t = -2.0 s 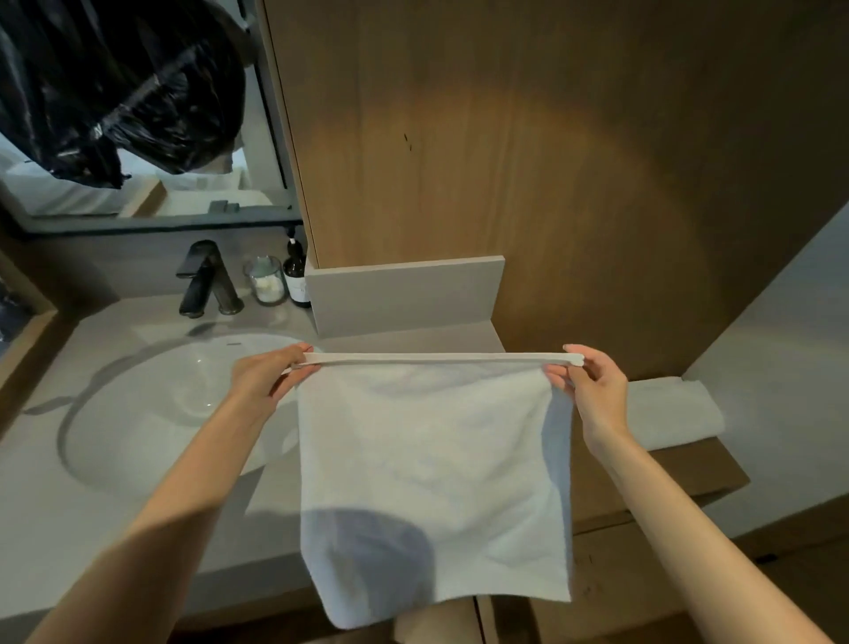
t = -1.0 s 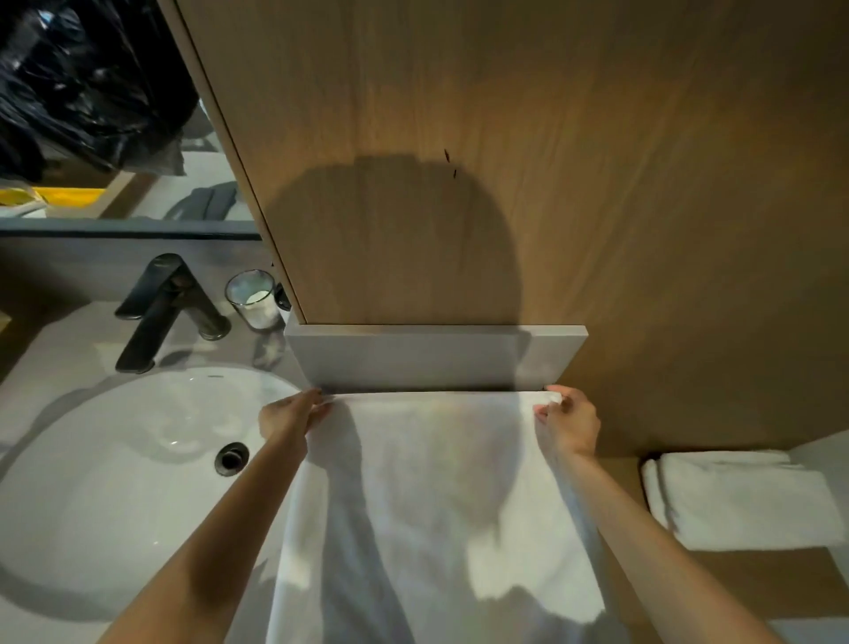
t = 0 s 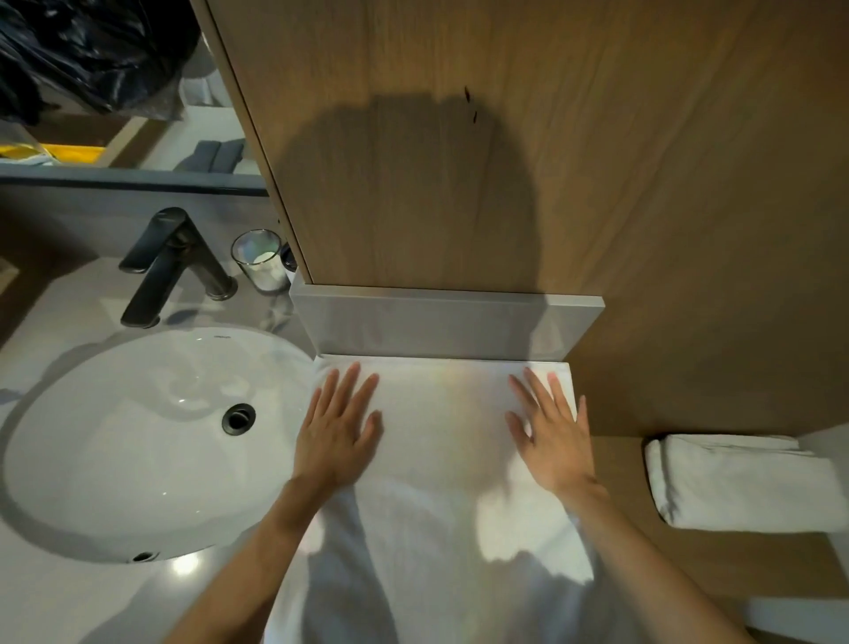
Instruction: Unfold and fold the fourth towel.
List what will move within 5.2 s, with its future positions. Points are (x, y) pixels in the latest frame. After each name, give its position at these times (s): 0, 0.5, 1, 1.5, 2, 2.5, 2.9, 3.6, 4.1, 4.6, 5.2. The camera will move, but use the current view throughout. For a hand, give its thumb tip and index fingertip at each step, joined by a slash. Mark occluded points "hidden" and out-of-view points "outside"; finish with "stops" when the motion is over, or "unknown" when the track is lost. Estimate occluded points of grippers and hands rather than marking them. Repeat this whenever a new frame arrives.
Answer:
white hand towel: (444, 491) (448, 516) (445, 530) (440, 536) (426, 551) (448, 549) (452, 570) (464, 581) outside outside outside
left hand: (377, 411)/(372, 374) (415, 481)/(412, 438) (373, 502)/(378, 450) (386, 610)/(393, 551) (342, 638)/(351, 563) (343, 630)/(352, 562) outside/(387, 615) outside outside outside outside
right hand: (511, 411)/(513, 375) (439, 484)/(437, 448) (562, 505)/(573, 459) (438, 598)/(444, 542) outside/(599, 593) outside outside outside outside outside unknown

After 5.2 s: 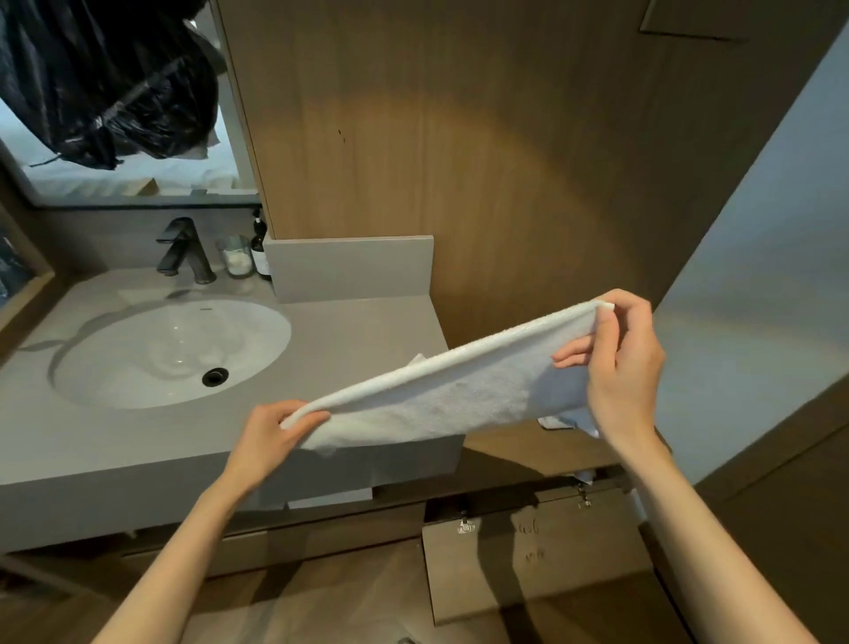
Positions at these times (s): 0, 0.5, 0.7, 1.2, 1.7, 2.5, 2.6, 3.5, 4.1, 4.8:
white hand towel: (451, 392) (372, 486) (361, 448) (362, 378) (364, 362) (363, 368) (362, 373) stops
left hand: (326, 415)/(325, 428) (242, 393)/(243, 396) (236, 374)/(243, 378) (249, 309)/(259, 310) (260, 294)/(270, 293) (260, 352)/(270, 352) (263, 358)/(273, 360) (265, 335)/(266, 346) (263, 334)/(259, 337) (329, 345)/(326, 328)
right hand: (608, 304)/(592, 299) (555, 370)/(545, 362) (522, 365)/(516, 360) (468, 300)/(462, 300) (449, 284)/(443, 283) (447, 338)/(452, 330) (450, 345)/(453, 336) (450, 326)/(451, 336) (452, 331)/(456, 319) (386, 345)/(389, 328)

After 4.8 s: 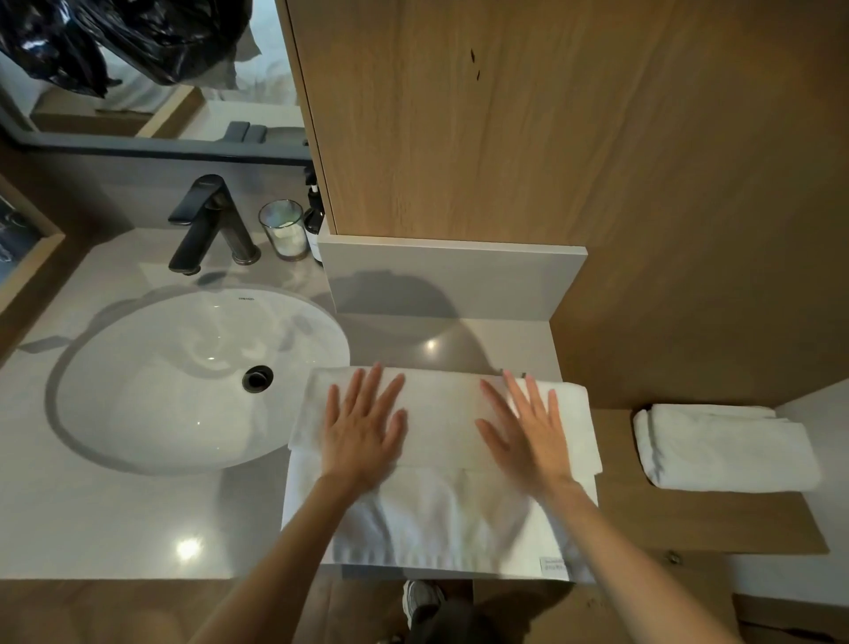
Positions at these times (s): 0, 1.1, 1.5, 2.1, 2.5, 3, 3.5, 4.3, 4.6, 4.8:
white hand towel: (444, 471) (441, 470) (439, 457) (438, 485) (441, 494) (445, 488) (442, 490) (441, 490) (442, 489) (435, 494)
left hand: (400, 410)/(397, 374) (354, 391)/(344, 364) (319, 390)/(320, 381) (316, 541)/(338, 500) (373, 485)/(379, 466) (412, 470)/(408, 424) (362, 484)/(345, 442) stops
right hand: (483, 419)/(487, 381) (523, 405)/(524, 385) (554, 412)/(552, 402) (544, 536)/(540, 527) (476, 492)/(466, 445) (433, 475)/(440, 432) (508, 460)/(518, 418) (505, 462)/(505, 418) (536, 454)/(558, 421) (549, 462)/(571, 433)

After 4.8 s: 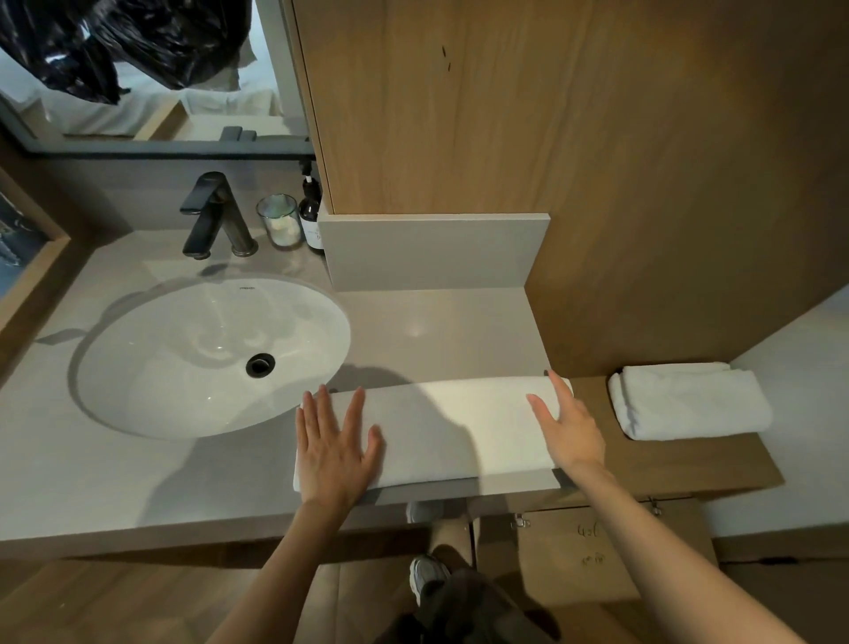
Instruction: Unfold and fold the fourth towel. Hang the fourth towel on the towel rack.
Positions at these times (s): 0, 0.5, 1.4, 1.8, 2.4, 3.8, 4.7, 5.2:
white hand towel: (438, 432) (456, 468) outside hidden hidden hidden hidden hidden
left hand: (372, 425)/(353, 393) (384, 464)/(366, 430) outside unknown
right hand: (533, 393)/(550, 372) (570, 424)/(575, 401) outside unknown

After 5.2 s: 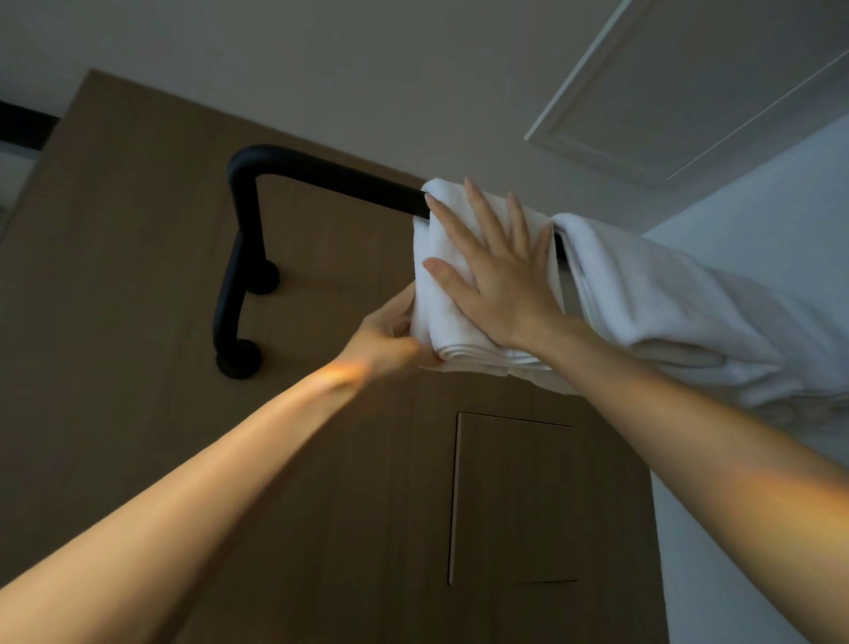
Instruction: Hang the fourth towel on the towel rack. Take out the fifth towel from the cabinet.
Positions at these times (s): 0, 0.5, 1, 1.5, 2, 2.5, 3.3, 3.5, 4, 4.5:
white hand towel: (480, 285) (508, 286) (499, 275) (517, 305) hidden hidden hidden hidden hidden hidden
left hand: (443, 357)/(450, 285) (490, 341)/(475, 284) (447, 331)/(419, 288) outside/(400, 557) outside unknown
right hand: (432, 258)/(435, 194) (474, 256)/(470, 204) (518, 286)/(512, 231) outside/(552, 587) unknown

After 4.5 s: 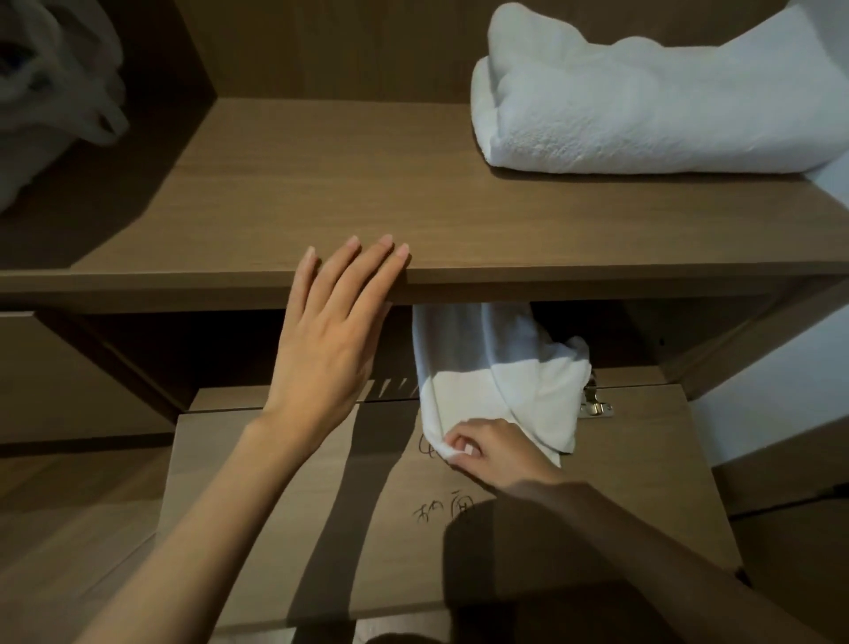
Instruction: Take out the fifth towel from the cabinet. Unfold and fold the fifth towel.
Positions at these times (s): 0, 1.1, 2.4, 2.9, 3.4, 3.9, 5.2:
white towel: (451, 372) (460, 403) hidden hidden hidden hidden hidden
crumpled white towel: (541, 385) (541, 394) (746, 383) (475, 442) stops
left hand: (376, 304)/(393, 248) (420, 442)/(407, 408) unknown
right hand: (447, 455)/(442, 442) (595, 415)/(570, 393) unknown

